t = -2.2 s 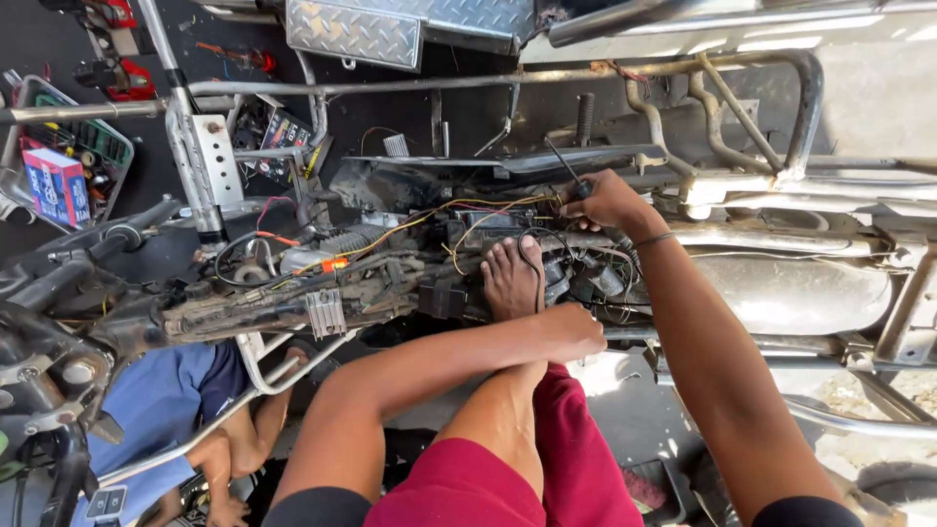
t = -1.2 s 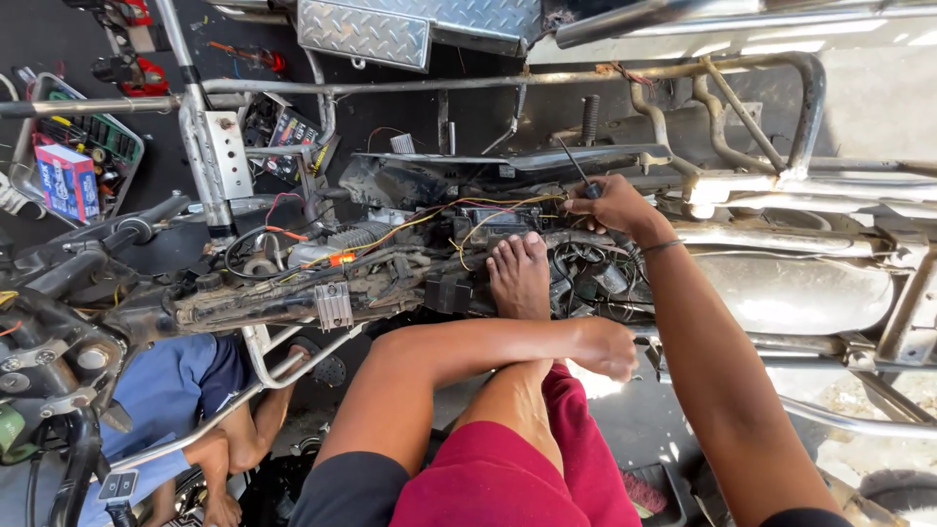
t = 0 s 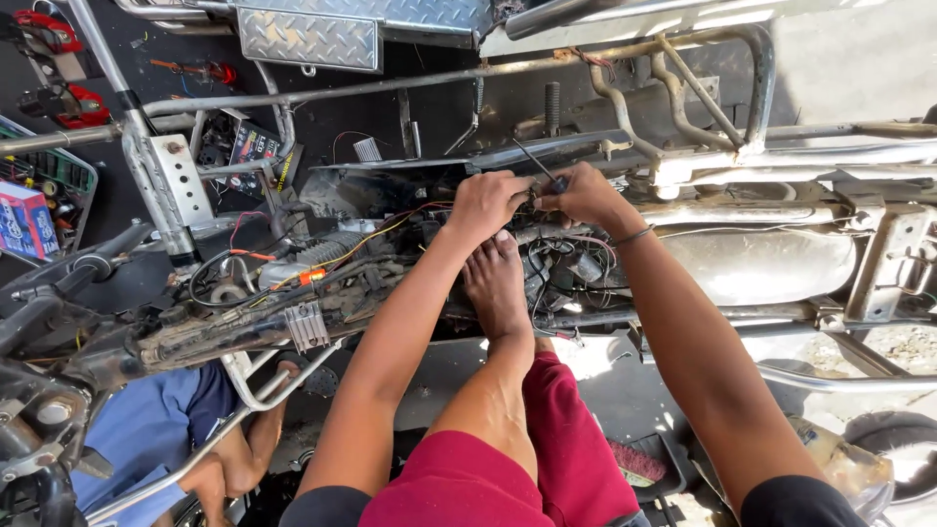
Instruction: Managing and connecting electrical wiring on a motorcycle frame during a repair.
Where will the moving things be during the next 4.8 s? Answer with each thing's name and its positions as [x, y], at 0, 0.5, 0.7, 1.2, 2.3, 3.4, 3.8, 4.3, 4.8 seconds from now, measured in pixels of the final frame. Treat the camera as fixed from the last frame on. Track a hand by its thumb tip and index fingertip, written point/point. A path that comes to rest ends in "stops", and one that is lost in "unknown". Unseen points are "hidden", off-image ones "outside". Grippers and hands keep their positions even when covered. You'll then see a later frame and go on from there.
test light probe with black cord: [556, 183] [608, 182] [565, 187] [564, 182] [583, 181] [582, 185] [579, 185] [573, 186] [564, 192]
wiring connector with yellow wires: [530, 195] [511, 193] [513, 193] [513, 194] [519, 192] [550, 201] [552, 196] [554, 199] [548, 207]
left hand: [522, 196]/[528, 189] [508, 192]/[516, 183] [511, 192]/[519, 181] [511, 191]/[518, 179] [510, 192]/[522, 187] [540, 198]/[547, 192] [554, 196]/[548, 192] [549, 188]/[548, 194] [557, 218]/[541, 216]
right hand: [537, 203]/[538, 196] [583, 199]/[586, 195] [551, 199]/[546, 195] [561, 199]/[567, 201] [560, 197]/[555, 188] [557, 200]/[552, 189] [559, 203]/[555, 191] [552, 206]/[560, 208] [553, 210]/[563, 216]

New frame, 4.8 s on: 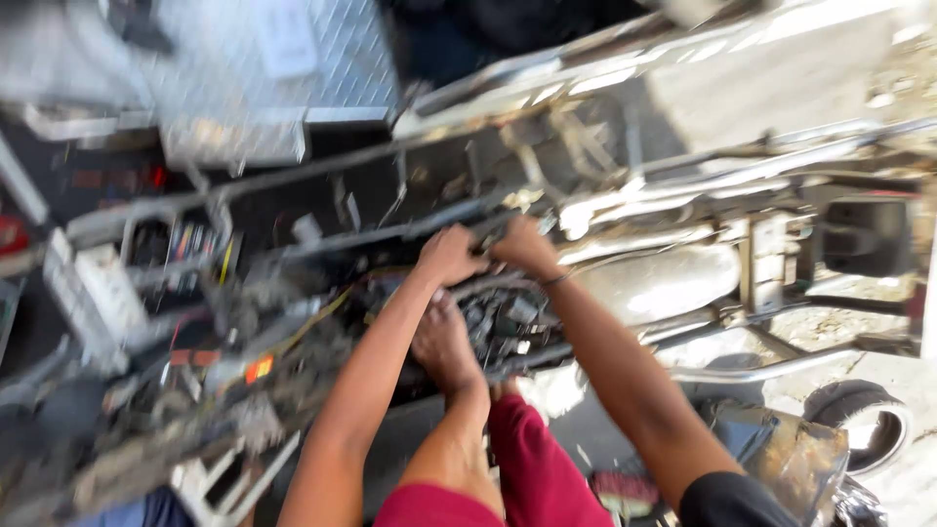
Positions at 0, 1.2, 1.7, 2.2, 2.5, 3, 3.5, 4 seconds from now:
test light probe with black cord: [495, 234] [494, 215] [505, 212] [509, 221] [513, 219] [527, 221] [588, 239] [604, 272]
wiring connector with yellow wires: [482, 250] [485, 241] [491, 236] [493, 238] [497, 238] [498, 242] [489, 239] [484, 242]
small red fuse: hidden hidden hidden hidden hidden hidden [537, 248] [552, 281]
left hand: [490, 259]/[476, 259] [492, 237]/[474, 258] [483, 245]/[480, 255] stops
right hand: [487, 252]/[498, 256] [493, 237]/[496, 240] [501, 236]/[509, 238] [501, 237]/[510, 241] [503, 237]/[511, 241] [509, 231]/[522, 236] [545, 249]/[544, 249] [563, 280]/[565, 285]

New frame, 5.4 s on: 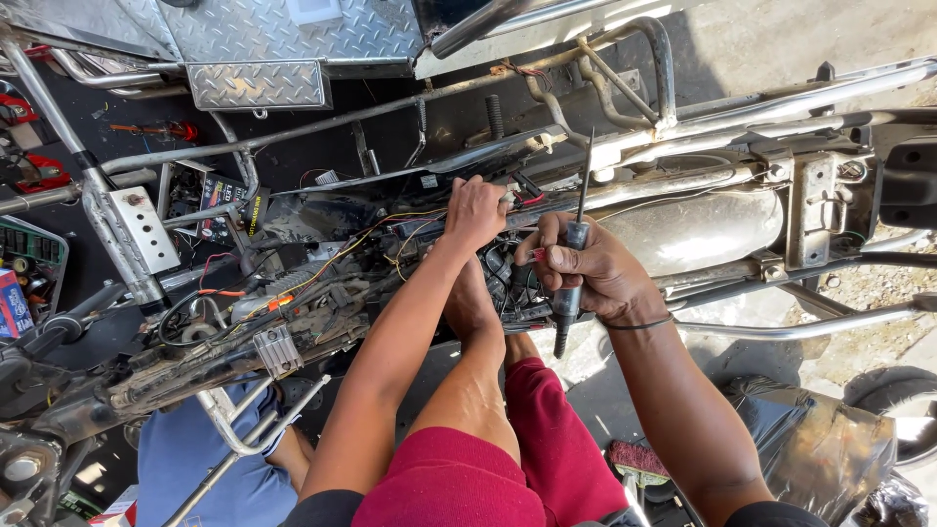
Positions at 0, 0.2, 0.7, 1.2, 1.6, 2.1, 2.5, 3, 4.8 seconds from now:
test light probe with black cord: [575, 243] [573, 242] [571, 242] [568, 247] [486, 236] [459, 248] [465, 253] [468, 253] hidden
wiring connector with yellow wires: [507, 201] [506, 199] [506, 200] [508, 201] [511, 190] [515, 186] [517, 190] [516, 187] [514, 173]
small red fuse: [537, 255] [537, 254] [534, 255] [534, 265] [451, 267] [422, 283] [427, 287] [429, 288] hidden
left hand: [508, 205]/[502, 205] [508, 204]/[503, 201] [509, 204]/[505, 193] [507, 207]/[504, 196] [475, 179]/[475, 160] [481, 191]/[478, 177] [478, 243]/[473, 234] [512, 220]/[504, 218] [523, 195]/[514, 193]
right hand: [546, 253]/[549, 248] [543, 251]/[547, 245] [543, 254]/[547, 247] [539, 266]/[543, 255] [457, 263]/[441, 253] [428, 273]/[406, 276] [431, 282]/[412, 284] [433, 283]/[412, 279] unknown

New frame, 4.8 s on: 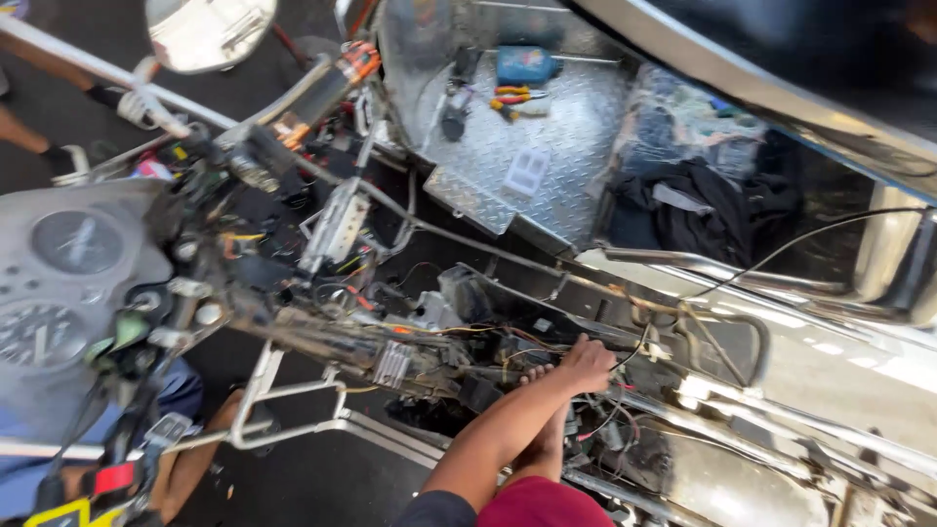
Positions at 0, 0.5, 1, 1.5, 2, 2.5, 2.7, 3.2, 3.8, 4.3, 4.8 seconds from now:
test light probe with black cord: hidden hidden hidden hidden [639, 455] [630, 432] [628, 433] [625, 447] stops
wiring connector with yellow wires: [612, 362] hidden hidden hidden [602, 372] [600, 368] [600, 368] [600, 369] [602, 364] [595, 356] [589, 346]
left hand: [610, 381]/[604, 375] [608, 381]/[609, 384] [605, 379]/[608, 386] [604, 390]/[597, 386] [602, 380]/[599, 370] [601, 372]/[598, 364] [599, 372]/[597, 364] [600, 371]/[598, 364] [609, 366]/[605, 359] [586, 350]/[607, 354] [586, 350]/[601, 343]

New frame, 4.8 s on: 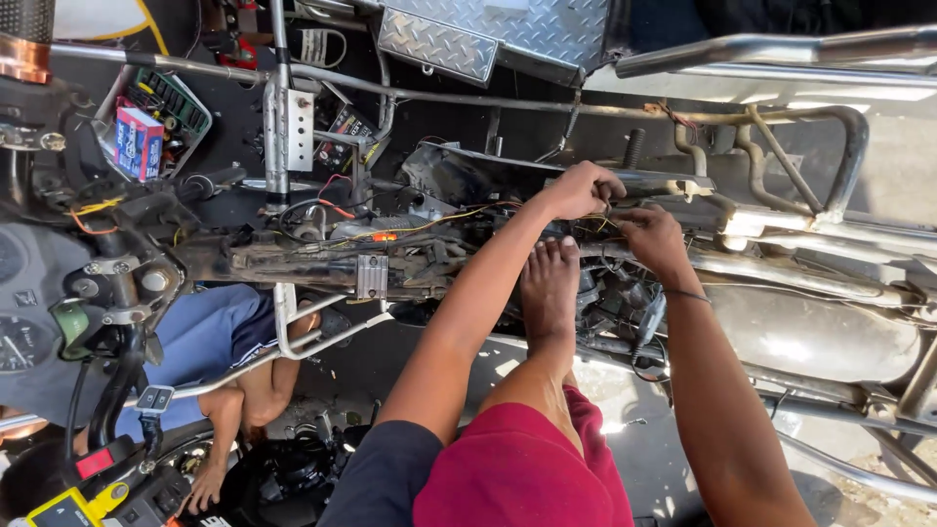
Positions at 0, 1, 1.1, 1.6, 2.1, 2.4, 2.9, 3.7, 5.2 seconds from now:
wiring connector with yellow wires: [608, 199] [597, 213] [596, 218] [556, 209] [568, 214] [606, 211] [592, 205] [595, 210] [604, 211]
left hand: [604, 204]/[623, 191] [588, 209]/[601, 215] [582, 219]/[595, 222] [553, 203]/[560, 211] [569, 202]/[581, 194] [601, 206]/[597, 209] [591, 207]/[599, 203] [594, 197]/[603, 198] [604, 192]/[596, 200]
right hand: [625, 221]/[615, 208] [603, 220]/[610, 218] [602, 221]/[609, 218] [596, 219]/[599, 218] [604, 224]/[608, 220] [616, 225]/[615, 213] [638, 212]/[627, 203] [600, 225]/[598, 218] [606, 220]/[604, 216]

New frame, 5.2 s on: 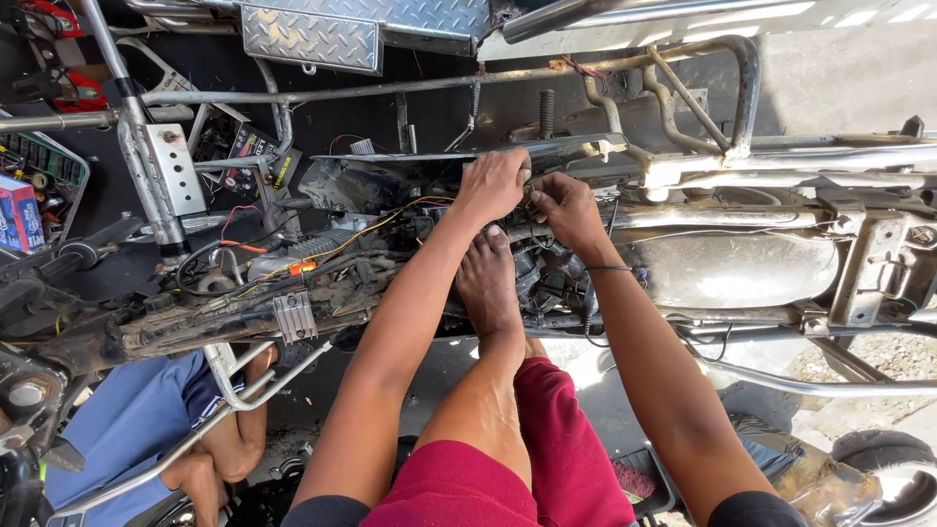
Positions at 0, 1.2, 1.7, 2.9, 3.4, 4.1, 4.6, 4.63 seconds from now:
wiring connector with yellow wires: [529, 186] [530, 195] [531, 197] [529, 190] [535, 186] [512, 202] [510, 194] [511, 192]
left hand: [525, 166]/[518, 177] [525, 189]/[528, 181] [527, 192]/[525, 187] [531, 181]/[536, 180] [532, 180]/[539, 180] [511, 199]/[521, 192] [509, 191]/[518, 180] [509, 191]/[518, 178]
right hand: [533, 195]/[530, 191] [534, 196]/[535, 195] [537, 192]/[534, 199] [540, 195]/[537, 197] [538, 199]/[537, 199] [563, 175]/[559, 167] [552, 176]/[551, 168] [554, 176]/[552, 168]

